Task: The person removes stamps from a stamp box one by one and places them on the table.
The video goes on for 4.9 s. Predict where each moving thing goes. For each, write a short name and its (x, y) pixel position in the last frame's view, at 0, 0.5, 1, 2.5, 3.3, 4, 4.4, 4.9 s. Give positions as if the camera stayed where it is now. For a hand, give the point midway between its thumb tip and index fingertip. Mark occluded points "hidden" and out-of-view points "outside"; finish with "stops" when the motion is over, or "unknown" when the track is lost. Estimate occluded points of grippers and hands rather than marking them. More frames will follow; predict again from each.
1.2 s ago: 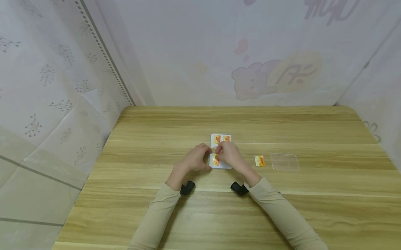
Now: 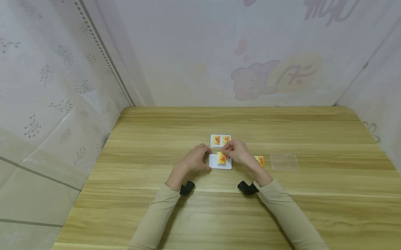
yellow and orange stamp: (221, 159) (225, 158) (230, 157) (244, 161) stops
left hand: (206, 163) (206, 163) (206, 163) (206, 163) (206, 163) (207, 163) (214, 156) (229, 153)
right hand: (218, 153) (222, 153) (228, 152) (241, 155) (243, 158) (244, 153) (249, 152) (261, 151)

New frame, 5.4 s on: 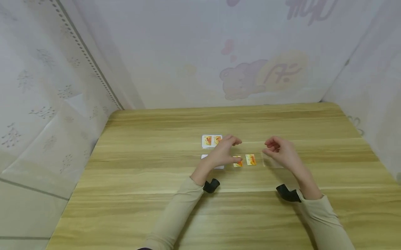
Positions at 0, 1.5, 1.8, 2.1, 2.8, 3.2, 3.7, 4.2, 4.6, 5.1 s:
clear plastic lid: (276, 160) (276, 160) (276, 159) (277, 159) (277, 158) (275, 157) (272, 155) (267, 155) (262, 154) (256, 154)
left hand: (237, 152) (264, 160) (264, 160) (265, 160) (267, 157) (264, 156) (261, 155) (256, 155) (251, 155) (244, 154)
right hand: (261, 149) (278, 159) (278, 160) (278, 160) (281, 159) (278, 158) (276, 157) (271, 157) (266, 157) (259, 156)

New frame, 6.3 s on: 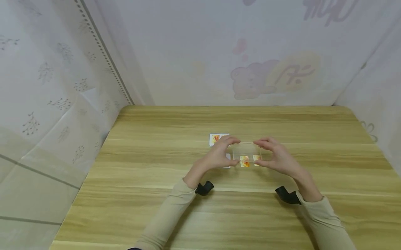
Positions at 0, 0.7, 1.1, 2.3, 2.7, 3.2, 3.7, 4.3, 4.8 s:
clear plastic lid: (247, 152) (235, 152) (229, 153) (220, 154) (220, 155) (220, 157) stops
left hand: (235, 152) (224, 152) (218, 153) (208, 154) (208, 155) (208, 157) (208, 159) stops
right hand: (250, 154) (239, 153) (232, 153) (223, 155) (223, 156) (222, 158) (221, 160) stops

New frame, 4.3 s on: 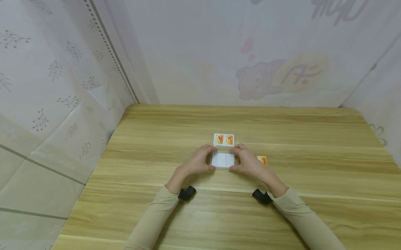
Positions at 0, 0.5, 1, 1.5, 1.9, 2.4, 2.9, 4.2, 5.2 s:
left hand: (211, 161) (212, 160) (212, 160) (212, 160) (212, 160) (212, 159) (211, 160) (209, 139) (210, 140)
right hand: (225, 162) (224, 163) (225, 162) (225, 162) (225, 162) (225, 162) (225, 162) (227, 140) (225, 140)

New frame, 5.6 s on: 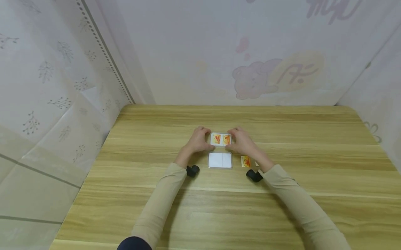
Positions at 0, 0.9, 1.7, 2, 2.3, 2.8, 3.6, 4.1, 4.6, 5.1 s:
clear plastic lid: (221, 140) (221, 139) (221, 139) (222, 139) (224, 138) (230, 138) (241, 139) (248, 139) (254, 140) (261, 141)
right hand: (222, 140) (221, 141) (221, 141) (222, 140) (224, 140) (230, 138) (241, 141) (248, 141) (254, 141) (262, 143)

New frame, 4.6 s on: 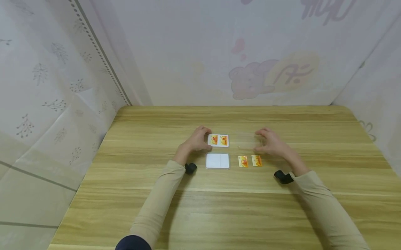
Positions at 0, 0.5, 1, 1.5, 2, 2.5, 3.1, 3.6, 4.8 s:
clear plastic lid: (251, 140) (258, 141) (268, 140) (275, 140) (279, 142) stops
right hand: (251, 142) (259, 143) (270, 141) (277, 142) (281, 143) (281, 144) (280, 145) (277, 139) (250, 134)

